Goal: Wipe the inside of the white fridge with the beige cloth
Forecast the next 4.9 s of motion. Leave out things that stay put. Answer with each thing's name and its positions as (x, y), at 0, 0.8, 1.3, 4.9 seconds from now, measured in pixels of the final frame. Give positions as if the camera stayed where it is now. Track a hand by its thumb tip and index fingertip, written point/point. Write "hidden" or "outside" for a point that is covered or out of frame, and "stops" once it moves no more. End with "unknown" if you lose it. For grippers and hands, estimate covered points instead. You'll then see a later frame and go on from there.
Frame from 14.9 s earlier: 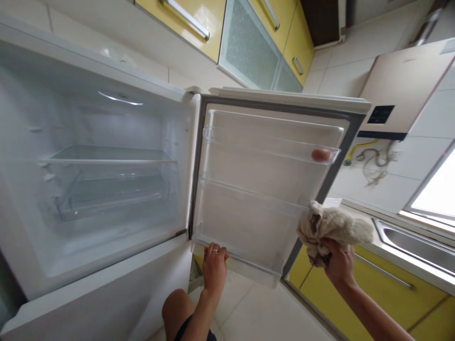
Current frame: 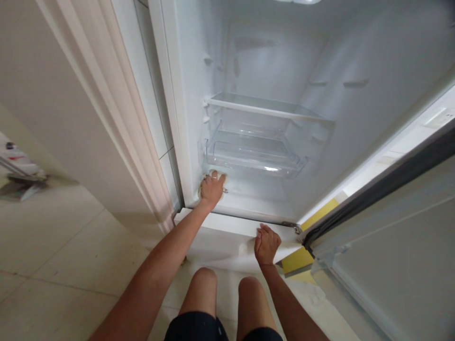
left hand: (221, 183)/(223, 176) (223, 198)/(226, 180) (217, 194)/(222, 180) unknown

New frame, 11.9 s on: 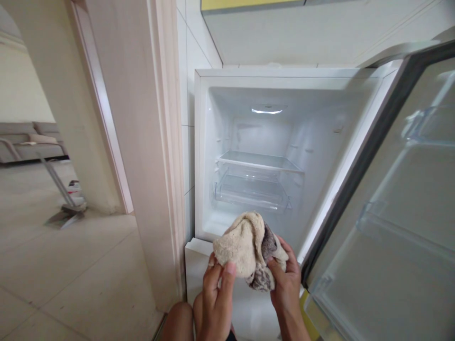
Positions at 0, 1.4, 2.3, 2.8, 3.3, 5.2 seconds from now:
beige cloth: (249, 251) (249, 248) (254, 267) (251, 265) hidden hidden
left hand: (229, 267)/(230, 258) (262, 279)/(248, 249) (233, 249)/(233, 246) (236, 228)/(236, 235) (241, 234)/(230, 218) (205, 182)/(196, 179)
right hand: (268, 254)/(274, 238) (260, 245)/(252, 235) (299, 257)/(258, 250) (261, 273)/(248, 259) unknown

